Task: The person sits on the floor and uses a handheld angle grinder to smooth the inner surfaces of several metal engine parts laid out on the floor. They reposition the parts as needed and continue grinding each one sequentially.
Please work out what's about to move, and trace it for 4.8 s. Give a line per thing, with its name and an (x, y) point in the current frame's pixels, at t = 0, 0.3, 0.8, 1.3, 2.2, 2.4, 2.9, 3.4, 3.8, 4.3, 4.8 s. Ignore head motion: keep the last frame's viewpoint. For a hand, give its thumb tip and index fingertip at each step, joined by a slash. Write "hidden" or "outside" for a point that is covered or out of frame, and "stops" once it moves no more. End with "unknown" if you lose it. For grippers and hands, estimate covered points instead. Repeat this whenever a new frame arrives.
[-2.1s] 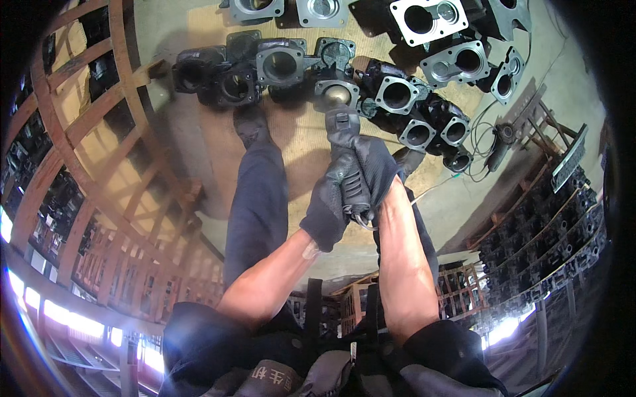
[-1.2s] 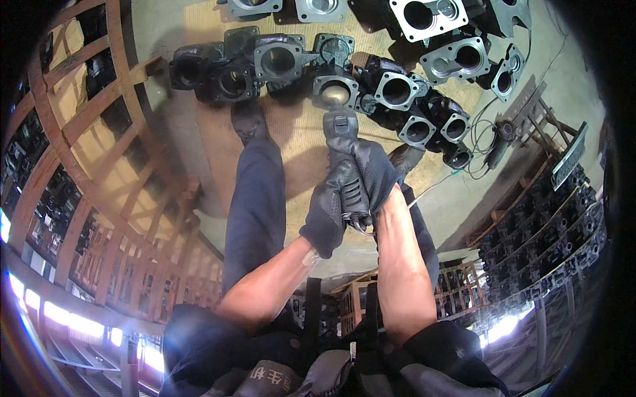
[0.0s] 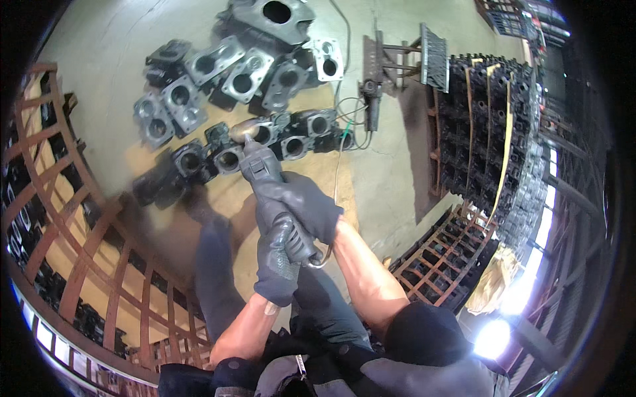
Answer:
grey corded handheld grinder: (272, 194) (330, 193) (192, 255) (198, 214) (211, 208) (217, 212) (245, 193) (244, 189) (246, 193) (244, 191) (239, 183)
left hand: (282, 224)/(290, 219) (344, 231)/(346, 232) (187, 308)/(208, 288) (214, 231)/(217, 235) (220, 226)/(228, 228) (226, 230)/(232, 230) (255, 206)/(259, 207) (247, 196)/(250, 199) (246, 201)/(252, 202) (243, 197)/(248, 199) (239, 190)/(243, 193)
right hand: (273, 188)/(274, 183) (370, 164)/(370, 170) (345, 196)/(330, 197) (212, 203)/(216, 202) (203, 203)/(208, 208) (211, 207)/(211, 212) (240, 183)/(238, 191) (238, 177)/(237, 186) (238, 183)/(238, 195) (236, 179)/(236, 190) (233, 175)/(235, 182)

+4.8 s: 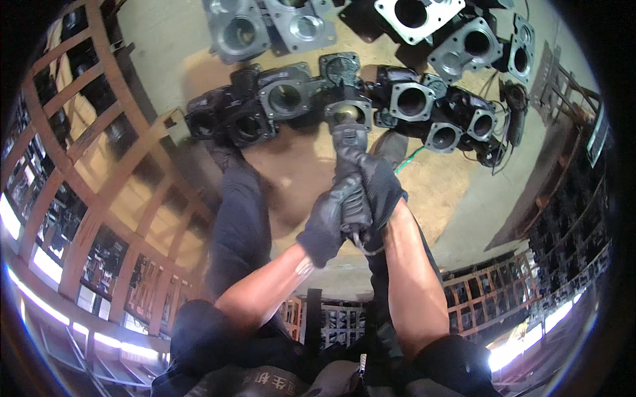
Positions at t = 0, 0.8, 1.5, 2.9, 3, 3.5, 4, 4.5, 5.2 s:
grey corded handheld grinder: (353, 171) (292, 170) (289, 166) (287, 160) (286, 157) (286, 151) (284, 156) (282, 159) (287, 163)
left hand: (351, 184)/(356, 191) (294, 184)/(305, 189) (286, 180)/(301, 183) (280, 168)/(294, 168) (277, 166)/(293, 164) (275, 153)/(292, 153) (271, 159)/(289, 159) (274, 163)/(291, 165) (276, 175)/(295, 172)
right hand: (347, 152)/(346, 163) (280, 149)/(283, 163) (281, 145)/(279, 158) (276, 139)/(279, 149) (277, 136)/(280, 145) (280, 129)/(285, 142) (275, 132)/(283, 143) (266, 134)/(279, 146) (271, 146)/(285, 156)

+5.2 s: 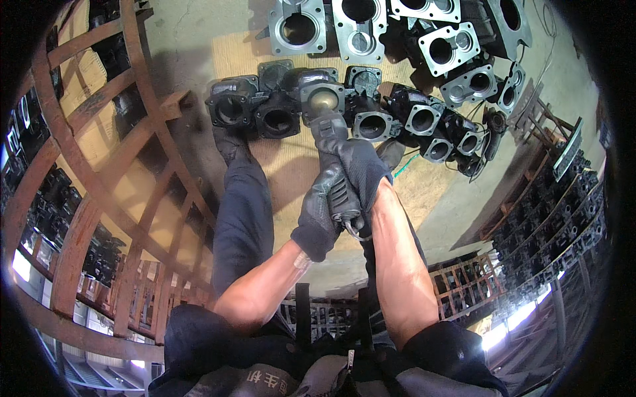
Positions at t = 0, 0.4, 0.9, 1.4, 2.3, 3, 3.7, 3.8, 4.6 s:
grey corded handheld grinder: (336, 162) (336, 164) (335, 163) (332, 157) (331, 158) (335, 148) (320, 193) (316, 193) (287, 173)
left hand: (328, 171)/(344, 170) (327, 175)/(343, 175) (331, 176)/(343, 176) (328, 161)/(337, 165) (325, 164)/(337, 170) (333, 151)/(342, 158) (323, 206)/(333, 206) (319, 207)/(328, 207) (279, 183)/(295, 184)
right hand: (323, 145)/(327, 155) (326, 143)/(324, 156) (324, 145)/(324, 155) (326, 138)/(326, 154) (325, 137)/(322, 153) (330, 128)/(328, 141) (310, 174)/(314, 185) (305, 177)/(309, 186) (286, 161)/(293, 168)

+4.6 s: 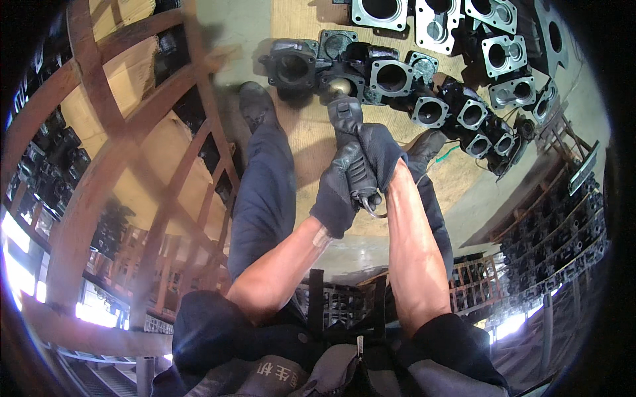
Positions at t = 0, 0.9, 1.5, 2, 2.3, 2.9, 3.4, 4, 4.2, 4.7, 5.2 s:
left hand: (348, 152)/(364, 155) (345, 155)/(363, 159) (347, 149)/(364, 152) (342, 157)/(357, 156) (340, 148)/(360, 149) (347, 156)/(366, 158) (350, 163)/(368, 164) (350, 147)/(366, 150) (350, 158)/(369, 163) (349, 167)/(362, 171) (351, 148)/(365, 154)
right hand: (349, 132)/(351, 141) (348, 135)/(343, 139) (349, 129)/(347, 137) (347, 135)/(343, 141) (349, 137)/(347, 138) (348, 128)/(349, 143) (350, 127)/(352, 143) (354, 132)/(353, 140) (350, 135)/(349, 143) (353, 149)/(345, 143) (354, 138)/(351, 139)

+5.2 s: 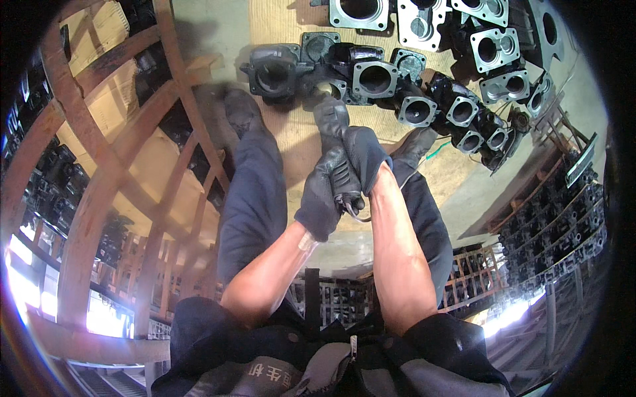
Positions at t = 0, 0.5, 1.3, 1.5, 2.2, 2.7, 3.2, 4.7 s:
grey corded handheld grinder: (338, 146) (339, 153) (339, 162) (334, 161) (335, 152) (335, 150) (338, 148) (313, 156)
left hand: (335, 156)/(349, 162) (331, 162)/(348, 166) (334, 176)/(348, 176) (332, 172)/(347, 175) (326, 158)/(343, 160) (327, 154)/(345, 157) (331, 150)/(349, 152) (314, 178)/(328, 180)
right hand: (340, 144)/(337, 144) (337, 143)/(336, 147) (333, 144)/(328, 155) (331, 146)/(326, 152) (331, 138)/(329, 147) (328, 134)/(333, 145) (340, 133)/(338, 140) (306, 145)/(308, 156)

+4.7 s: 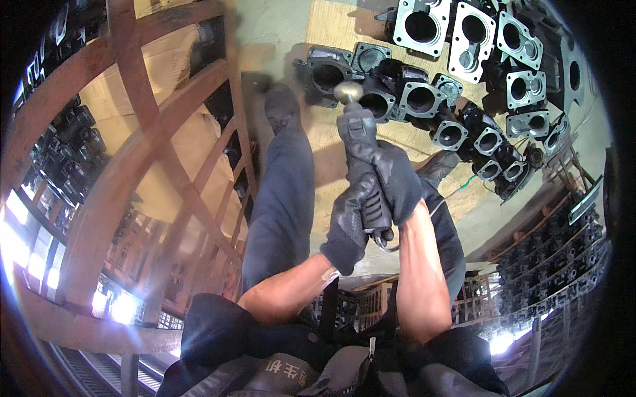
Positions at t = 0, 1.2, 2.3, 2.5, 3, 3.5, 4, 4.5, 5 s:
grey corded handheld grinder: (363, 162) (340, 142) (337, 136) (336, 127) (335, 125) (330, 135) (326, 130) (326, 115) (329, 129)
left hand: (361, 182)/(372, 186) (336, 157)/(351, 156) (329, 140)/(350, 141) (329, 133)/(350, 133) (326, 131)/(344, 128) (318, 138)/(335, 131) (318, 133)/(333, 135) (314, 114)/(340, 114) (321, 130)/(339, 134)
right hand: (360, 150)/(357, 161) (338, 126)/(336, 132) (340, 129)/(337, 125) (335, 115)/(335, 123) (332, 116)/(334, 120) (328, 120)/(327, 122) (323, 113)/(322, 124) (321, 94)/(325, 112) (331, 113)/(332, 129)

